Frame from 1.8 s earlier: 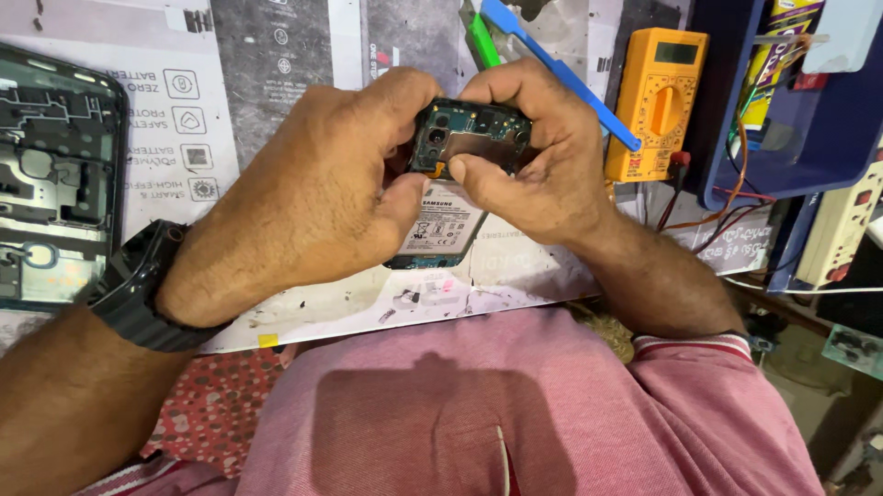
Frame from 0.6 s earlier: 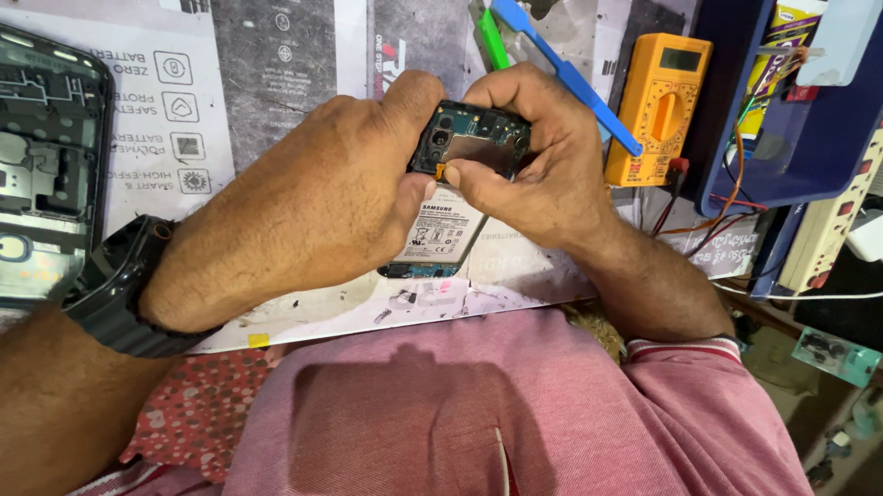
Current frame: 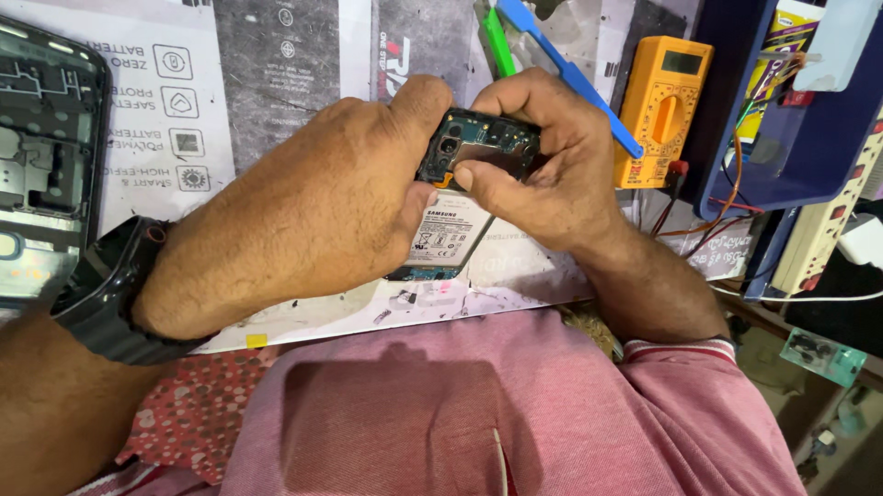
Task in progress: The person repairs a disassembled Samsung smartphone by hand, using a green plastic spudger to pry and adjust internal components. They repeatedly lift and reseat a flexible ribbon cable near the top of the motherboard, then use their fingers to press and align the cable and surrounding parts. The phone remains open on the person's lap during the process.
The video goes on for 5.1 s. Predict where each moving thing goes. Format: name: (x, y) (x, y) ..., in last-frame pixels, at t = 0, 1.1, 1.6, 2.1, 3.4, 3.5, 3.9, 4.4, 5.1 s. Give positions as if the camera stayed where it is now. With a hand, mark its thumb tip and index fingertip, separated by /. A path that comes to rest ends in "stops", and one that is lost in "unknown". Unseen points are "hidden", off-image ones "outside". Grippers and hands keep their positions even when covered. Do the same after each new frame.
left hand: (430, 192)/(425, 133) (428, 197)/(423, 141) (429, 203)/(419, 153) (429, 200)/(416, 150) (425, 191)/(412, 157) stops
right hand: (464, 171)/(481, 139) (457, 183)/(474, 137) (454, 186)/(474, 144) (461, 192)/(470, 141) (469, 198)/(476, 149) (469, 198)/(475, 147) (454, 191)/(474, 146) stops

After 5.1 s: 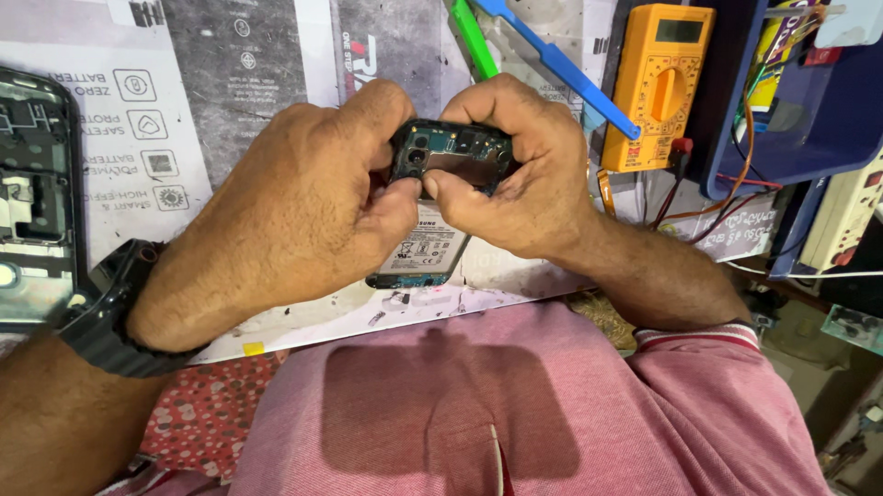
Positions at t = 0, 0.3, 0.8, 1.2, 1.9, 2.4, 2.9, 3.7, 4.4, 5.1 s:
opened Samsung smartphone: (433, 204) (435, 203) (434, 204) (432, 204) (434, 204) (440, 202) (453, 186) (469, 165) (463, 168) (470, 162)
left hand: (404, 184)/(389, 159) (398, 187)/(386, 159) (395, 204)/(389, 161) (392, 201)/(389, 159) (386, 202)/(392, 157) (398, 199)/(399, 158) (406, 189)/(402, 137) (434, 160)/(380, 95) (428, 158)/(384, 105) (425, 156)/(391, 93)
right hand: (435, 183)/(451, 136) (434, 185)/(455, 143) (437, 186)/(449, 139) (444, 191)/(449, 137) (442, 194)/(452, 146) (439, 187)/(457, 144) (455, 174)/(483, 89) (466, 162)/(524, 79) (475, 165)/(544, 83) (485, 153)/(536, 71)

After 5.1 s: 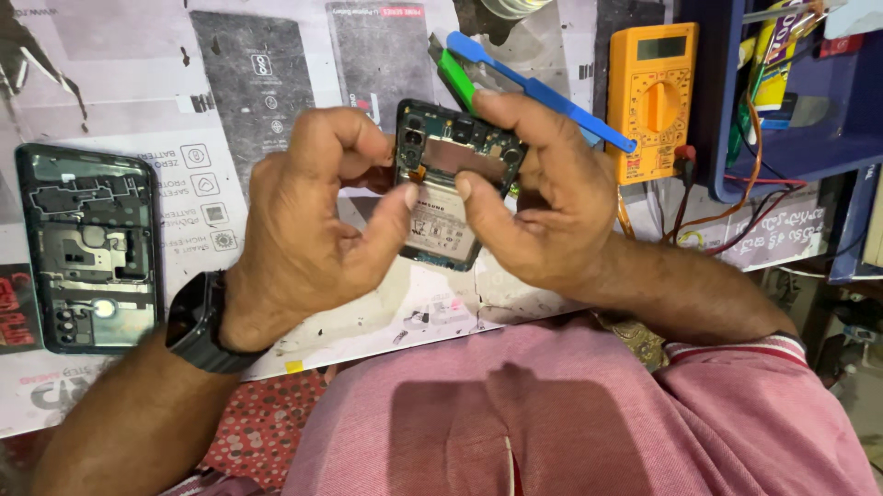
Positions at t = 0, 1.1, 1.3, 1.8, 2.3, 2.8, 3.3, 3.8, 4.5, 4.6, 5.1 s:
opened Samsung smartphone: (448, 187) (438, 184) (439, 188) (439, 188) (439, 191) (440, 195) (439, 196) (435, 199) (432, 201) stops
left hand: (412, 186)/(370, 139) (404, 187)/(394, 169) (406, 189)/(393, 171) (407, 193)/(400, 172) (408, 193)/(405, 177) (412, 196)/(407, 176) (409, 195)/(404, 178) (406, 189)/(399, 178) (405, 191)/(392, 182) stops
right hand: (464, 178)/(492, 103) (456, 177)/(474, 103) (442, 196)/(467, 112) (434, 198)/(468, 120) (433, 196)/(468, 131) (438, 177)/(472, 137) (438, 184)/(472, 141) (434, 186)/(470, 145) (438, 190)/(463, 147) stops

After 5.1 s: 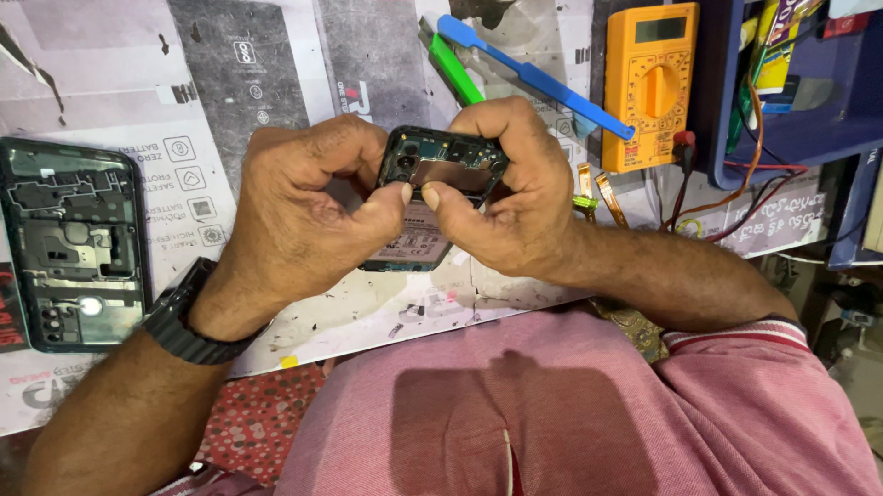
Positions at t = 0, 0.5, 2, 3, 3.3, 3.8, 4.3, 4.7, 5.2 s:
opened Samsung smartphone: (428, 197) (434, 198) (424, 201) (440, 188) (435, 182) (428, 182) (423, 176) stops
left hand: (404, 190)/(391, 178) (404, 193)/(388, 185) (406, 188)/(388, 175) (412, 203)/(413, 158) (403, 188)/(413, 145) (390, 172)/(394, 152) (395, 166)/(405, 150) (388, 162)/(385, 167) (387, 163)/(378, 168)
right hand: (436, 191)/(460, 143) (432, 187)/(467, 146) (428, 192)/(452, 149) (438, 173)/(461, 117) (429, 166)/(461, 119) (428, 175)/(452, 107) (427, 170)/(444, 117) (422, 179)/(441, 137) (424, 177)/(439, 129)

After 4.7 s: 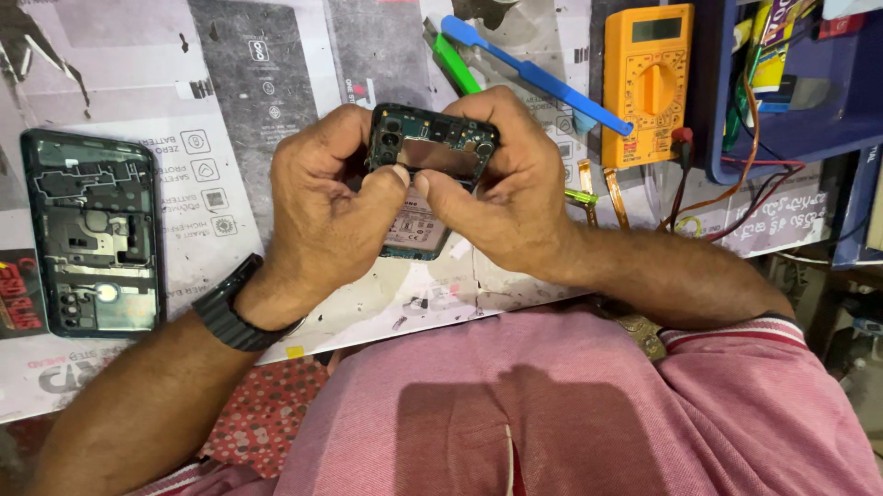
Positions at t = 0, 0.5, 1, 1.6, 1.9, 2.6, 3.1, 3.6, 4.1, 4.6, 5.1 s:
opened Samsung smartphone: (422, 180) (424, 181) (421, 182) (420, 185) (433, 170) (436, 192) (420, 200) (420, 202) (409, 202) stops
left hand: (393, 165)/(390, 170) (392, 167)/(384, 171) (393, 168)/(382, 175) (391, 169)/(380, 178) (404, 166)/(409, 155) (420, 192)/(420, 171) (414, 182)/(416, 174) (404, 170)/(398, 174) (389, 159)/(394, 165) (389, 164)/(388, 169) (386, 164)/(396, 160)
right hand: (426, 182)/(444, 142) (428, 180)/(442, 134) (426, 181)/(444, 139) (424, 184)/(441, 144) (440, 166)/(459, 130) (432, 154)/(457, 114) (410, 162)/(438, 122) (414, 172)/(439, 124) (410, 175)/(424, 123) stops

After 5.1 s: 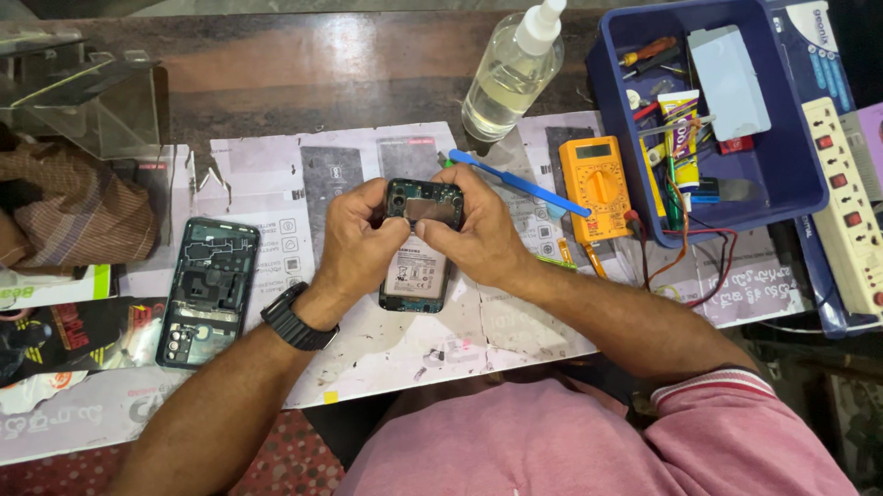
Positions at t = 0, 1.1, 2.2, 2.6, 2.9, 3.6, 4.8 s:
opened Samsung smartphone: (419, 244) (428, 246) (427, 254) (430, 253) (435, 251) (435, 254) (441, 260)
left hand: (406, 217)/(412, 215) (413, 230)/(414, 226) (411, 231)/(416, 227) (412, 229)/(411, 231) (416, 239)/(427, 221) (392, 232)/(422, 229) (406, 229)/(427, 230)
right hand: (422, 228)/(429, 198) (430, 225)/(439, 205) (430, 230)/(437, 206) (429, 230)/(437, 205) (436, 229)/(445, 201) (442, 230)/(447, 206) (445, 234)/(452, 214)

